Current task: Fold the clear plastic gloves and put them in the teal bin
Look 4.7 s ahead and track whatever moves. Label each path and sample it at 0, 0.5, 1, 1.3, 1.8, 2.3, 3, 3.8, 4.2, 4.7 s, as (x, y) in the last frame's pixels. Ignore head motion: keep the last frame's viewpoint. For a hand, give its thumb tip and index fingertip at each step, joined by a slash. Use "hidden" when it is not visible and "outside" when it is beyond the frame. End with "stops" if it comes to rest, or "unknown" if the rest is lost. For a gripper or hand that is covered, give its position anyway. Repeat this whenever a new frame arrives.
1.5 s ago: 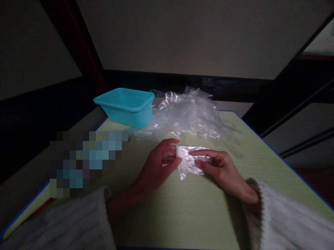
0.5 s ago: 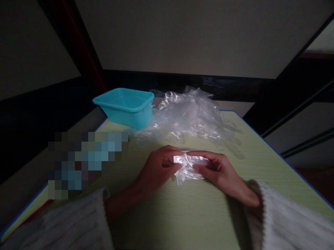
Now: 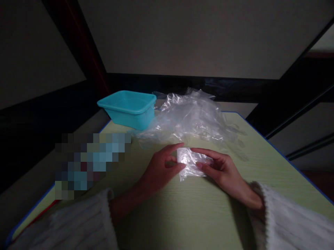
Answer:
folded clear plastic glove: (191, 162) (191, 162) (192, 162) (189, 161) (184, 152) (173, 135) (168, 136) (167, 139) (167, 139) (208, 108)
teal plastic bin: (128, 109) (128, 109) (128, 109) (128, 109) (128, 109) (128, 109) (128, 109) (129, 109) (124, 105) (160, 106)
left hand: (184, 164)/(184, 144) (187, 166)/(185, 145) (183, 163)/(185, 145) (181, 163)/(187, 147) (176, 158)/(183, 145) (166, 140)/(169, 126) (132, 119)/(128, 117) (133, 116)/(131, 115) (132, 111)/(130, 118) (142, 123)/(142, 128)
right hand: (195, 165)/(187, 151) (193, 165)/(186, 151) (194, 163)/(186, 151) (191, 165)/(186, 150) (187, 157)/(182, 143) (178, 138)/(174, 133) (172, 139)/(169, 135) (172, 142)/(169, 139) (170, 142)/(168, 138) (212, 109)/(212, 99)

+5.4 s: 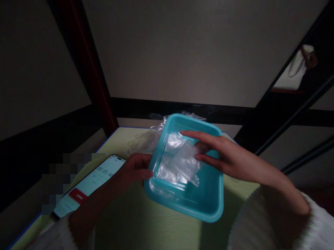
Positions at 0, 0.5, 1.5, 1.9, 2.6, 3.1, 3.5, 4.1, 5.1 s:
folded clear plastic glove: (185, 162) (183, 161) (182, 171) (175, 175) (177, 172) (177, 173) (176, 174) (176, 175) hidden
teal plastic bin: (186, 167) (188, 172) (192, 174) (193, 174) (193, 172) (193, 172) (193, 172) (193, 171) (129, 128)
left hand: (156, 174)/(158, 170) (155, 177)/(160, 175) (158, 184)/(161, 181) (160, 185)/(164, 180) (162, 185)/(164, 182) (162, 186)/(165, 182) (162, 184)/(165, 181) (162, 184)/(164, 183) (116, 133)/(118, 132)
right hand: (197, 156)/(181, 134) (193, 158)/(193, 168) (188, 167)/(175, 162) (191, 175)/(170, 163) (193, 162)/(185, 162) (192, 163)/(186, 164) (188, 171)/(183, 171) (191, 182)/(179, 182) (203, 135)/(195, 136)

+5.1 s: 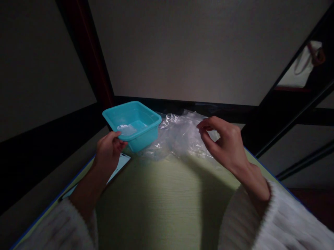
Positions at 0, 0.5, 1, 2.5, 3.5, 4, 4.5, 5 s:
teal plastic bin: (133, 125) (131, 126) (129, 126) (132, 132) stops
right hand: (204, 131)/(197, 132) (181, 145)/(177, 145) (158, 172)/(158, 158) (162, 166)/(164, 155) (173, 149)/(174, 138) (177, 148)/(177, 130) (179, 211)/(167, 195) (210, 159)/(203, 148)

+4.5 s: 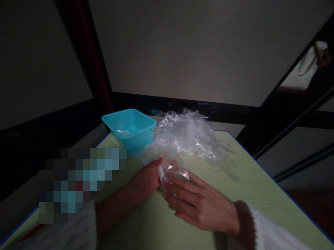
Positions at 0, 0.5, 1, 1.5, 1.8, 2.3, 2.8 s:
unfolded clear plastic glove: hidden (174, 181) (178, 180) (180, 182) (180, 183) (174, 179) (173, 191)
right hand: (175, 213)/(163, 196) (208, 161)/(202, 149) (195, 165)/(196, 148) (201, 158)/(204, 145) (203, 157)/(204, 144) (205, 163)/(199, 150) (182, 194)/(175, 173)

